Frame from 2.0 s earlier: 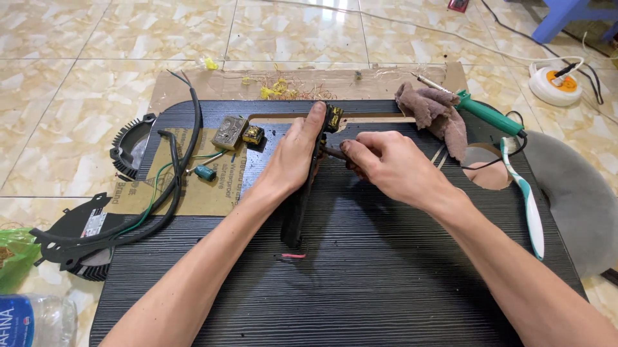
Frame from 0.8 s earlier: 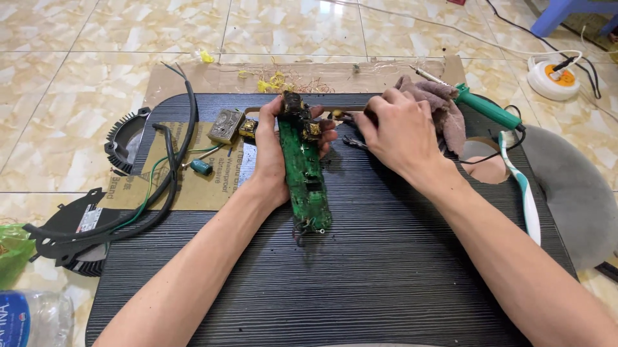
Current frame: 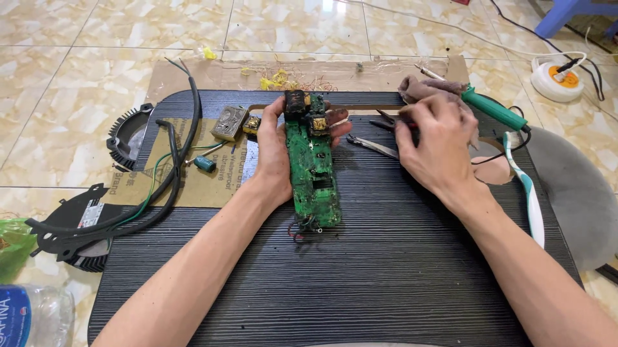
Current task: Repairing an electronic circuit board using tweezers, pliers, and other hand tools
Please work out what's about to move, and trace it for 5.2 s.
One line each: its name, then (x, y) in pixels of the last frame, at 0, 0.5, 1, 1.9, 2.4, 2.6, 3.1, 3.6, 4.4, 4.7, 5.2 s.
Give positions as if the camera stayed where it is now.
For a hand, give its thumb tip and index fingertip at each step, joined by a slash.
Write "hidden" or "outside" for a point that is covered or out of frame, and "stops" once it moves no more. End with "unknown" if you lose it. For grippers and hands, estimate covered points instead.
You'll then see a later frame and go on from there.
metal tweezers: (379, 147) (361, 131) (328, 136) (330, 136) (322, 137) (332, 136) (340, 143) (323, 132) (326, 132) (328, 140) (342, 148)
left hand: (283, 96)/(329, 105) (266, 102)/(312, 105) (272, 98)/(322, 113) (288, 100)/(325, 108) (285, 92)/(331, 108) (279, 90)/(326, 106) (283, 103)/(308, 110) (286, 99)/(297, 107) (279, 92)/(318, 123) (279, 105)/(316, 131) (271, 102)/(327, 122)
right hand: (398, 126)/(401, 116) (374, 143)/(363, 132) (331, 140)/(329, 138) (332, 139)/(335, 149) (326, 144)/(333, 153) (336, 143)/(342, 151) (335, 143)/(329, 142) (333, 141)/(329, 151) (334, 140)/(333, 145) (340, 148)/(336, 152) (344, 153)/(345, 158)

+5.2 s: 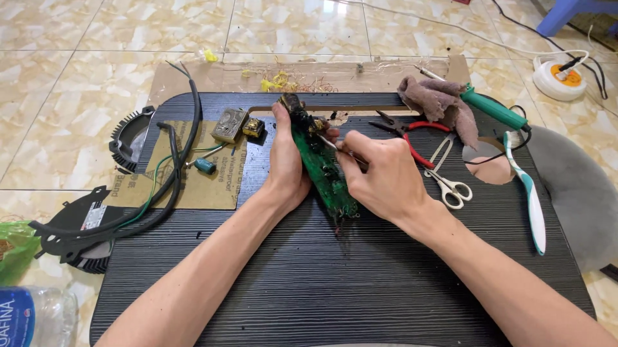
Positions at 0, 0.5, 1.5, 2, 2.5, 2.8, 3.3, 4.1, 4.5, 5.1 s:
metal tweezers: (340, 150) (321, 142) (321, 135) (316, 135) (318, 135) (321, 128) (320, 127) (316, 126) (318, 127) (329, 129)
left hand: (271, 105)/(327, 125) (280, 105)/(320, 131) (279, 107)/(309, 111) (284, 106)/(320, 120) (280, 98)/(320, 127) (271, 96)/(316, 124) (285, 98)/(330, 116) (281, 101)/(330, 115) (289, 100)/(332, 117) (292, 99)/(333, 115)
right hand: (344, 156)/(345, 160) (333, 155)/(328, 158) (333, 146)/(331, 149) (332, 145)/(323, 149) (327, 141)/(331, 146) (325, 134)/(329, 137) (328, 134)/(330, 139) (328, 133)/(326, 138) (330, 135)/(327, 138) (332, 130)/(333, 136)

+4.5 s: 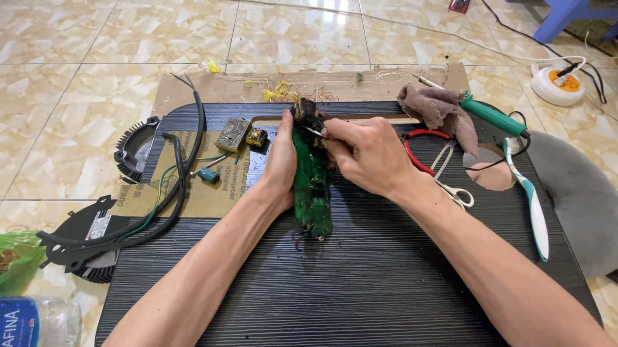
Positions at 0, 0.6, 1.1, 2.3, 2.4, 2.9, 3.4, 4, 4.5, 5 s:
green circuit board: (311, 171) (315, 170) (314, 138) (301, 149) (305, 149) (308, 157) (308, 157) (309, 157) (309, 156) (315, 157)
metal tweezers: (320, 134) (331, 136) (380, 147) (360, 136) (367, 143) (366, 137) (383, 146) (366, 128) (365, 130) (360, 145)
left hand: (290, 109)/(333, 124) (293, 107)/(334, 122) (332, 64)/(296, 62) (277, 89)/(316, 107) (279, 93)/(320, 108) (279, 99)/(319, 109) (279, 100)/(320, 111) (280, 99)/(319, 111) (281, 100)/(321, 111) (288, 103)/(315, 111)
right hand: (331, 142)/(329, 145) (333, 137)/(335, 143) (372, 147)/(381, 150) (364, 143)/(360, 139) (365, 147)/(366, 142) (368, 143)/(360, 130) (375, 148)/(371, 138) (379, 143)/(369, 134) (379, 141)/(363, 138) (355, 147)/(351, 130)

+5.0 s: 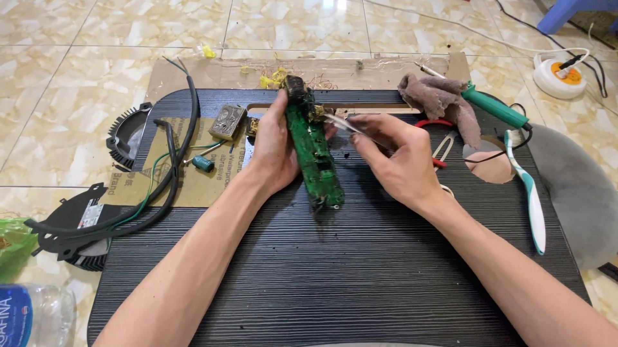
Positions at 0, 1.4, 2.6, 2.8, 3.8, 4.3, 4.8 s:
green circuit board: (313, 147) (324, 156) (326, 156) (327, 157) stops
metal tweezers: (359, 134) (370, 125) (362, 139) (363, 136) (370, 139) (370, 137) (366, 143)
left hand: (285, 89)/(313, 98) (333, 145)/(312, 90) (329, 150)/(320, 101) (334, 152)/(322, 101) (334, 144)/(317, 98) stops
right hand: (354, 137)/(350, 118) (341, 130)/(347, 116) (332, 128)/(344, 130) (336, 124)/(348, 126) (335, 129)/(345, 128) (332, 128)/(345, 130) (340, 126)/(349, 133)

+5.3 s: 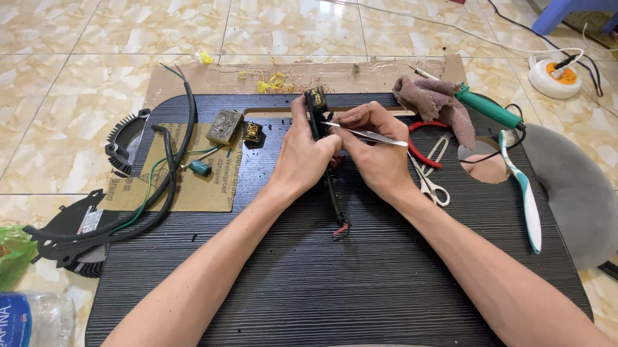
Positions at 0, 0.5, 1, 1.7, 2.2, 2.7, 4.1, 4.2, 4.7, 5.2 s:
metal tweezers: (367, 134) (373, 123) (377, 122) (360, 143) (376, 138) (370, 145) (372, 124) (375, 123) stops
left hand: (333, 147)/(315, 99) (332, 143)/(316, 101) (333, 140)/(316, 101) (325, 140)/(312, 99) (338, 142)/(325, 102) (333, 140)/(321, 100) (329, 143)/(309, 95) (330, 143)/(308, 96) (322, 141)/(312, 96) (320, 144)/(315, 104)
right hand: (334, 126)/(344, 121) (345, 119)/(355, 120) (347, 116)/(356, 119) (330, 128)/(339, 132) (344, 125)/(358, 134) (342, 127)/(356, 140) (343, 123)/(352, 118) (345, 121)/(355, 117) stops

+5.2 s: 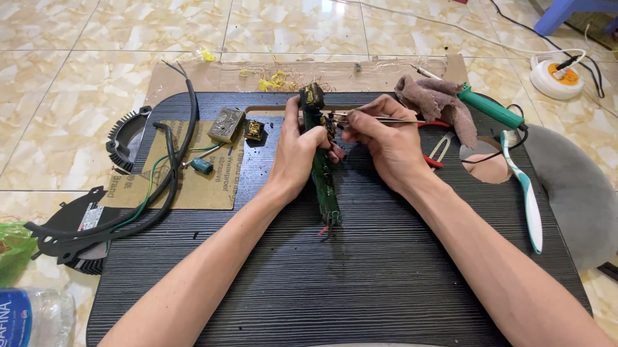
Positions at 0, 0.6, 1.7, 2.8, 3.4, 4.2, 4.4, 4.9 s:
green circuit board: (322, 157) (305, 149) (302, 145) (247, 116) (240, 109) (244, 129) stops
metal tweezers: (380, 119) (385, 116) (384, 144) stops
mauve cloth rag: (436, 101) (436, 101) (420, 97) (321, 115) (306, 91) (280, 195) (326, 110) (317, 85)
left hand: (323, 142)/(318, 102) (303, 111)/(297, 95) (306, 99)/(304, 105) (244, 63)/(259, 80) (233, 58)/(249, 74) (262, 85)/(252, 73) (261, 83)/(249, 71) (261, 86)/(255, 75)
right hand: (350, 117)/(359, 114) (369, 104)/(364, 101) (414, 99)/(431, 87) (335, 130)/(302, 118) (323, 110)/(307, 89) (302, 201)/(268, 190) (337, 127)/(314, 106) (329, 97)/(306, 95)

